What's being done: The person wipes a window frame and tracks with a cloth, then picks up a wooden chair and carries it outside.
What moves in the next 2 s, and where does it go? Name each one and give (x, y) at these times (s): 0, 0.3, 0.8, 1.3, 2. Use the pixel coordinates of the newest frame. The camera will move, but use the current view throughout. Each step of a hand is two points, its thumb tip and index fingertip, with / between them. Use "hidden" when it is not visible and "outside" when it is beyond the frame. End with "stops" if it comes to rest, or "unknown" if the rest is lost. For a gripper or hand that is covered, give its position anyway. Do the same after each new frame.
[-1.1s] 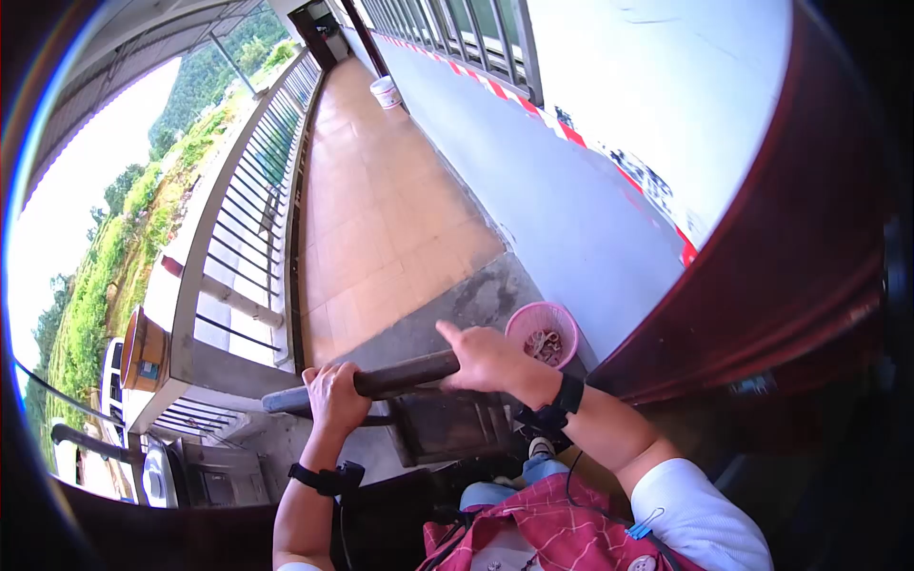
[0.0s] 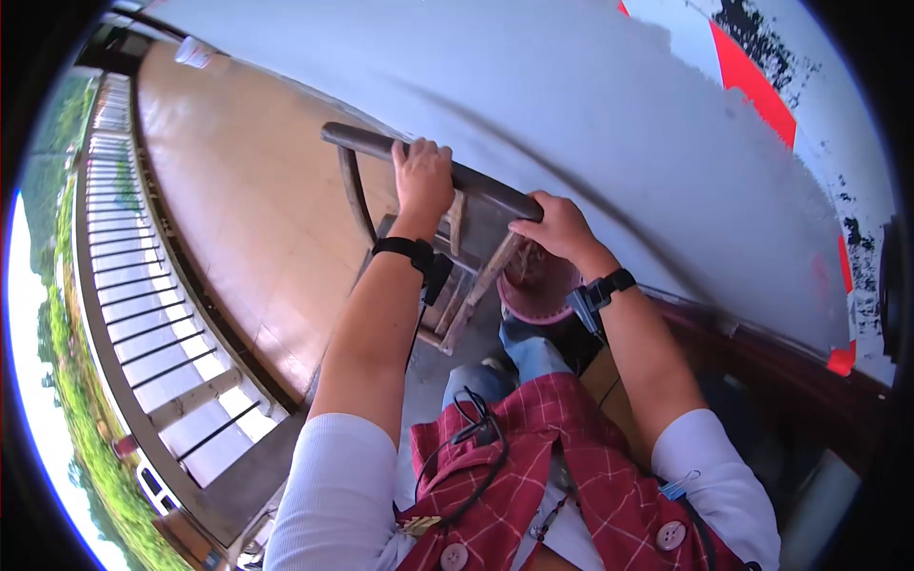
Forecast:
wooden chair: (436, 236) (436, 246) (445, 255) hidden hidden
left hand: (432, 173)/(441, 163) (431, 178)/(447, 150) (435, 304)/(438, 304) (687, 395)/(689, 387) unknown
right hand: (510, 228)/(523, 210) (520, 238)/(535, 210) (626, 470)/(624, 467) (649, 509)/(648, 504) (654, 536)/(652, 532)

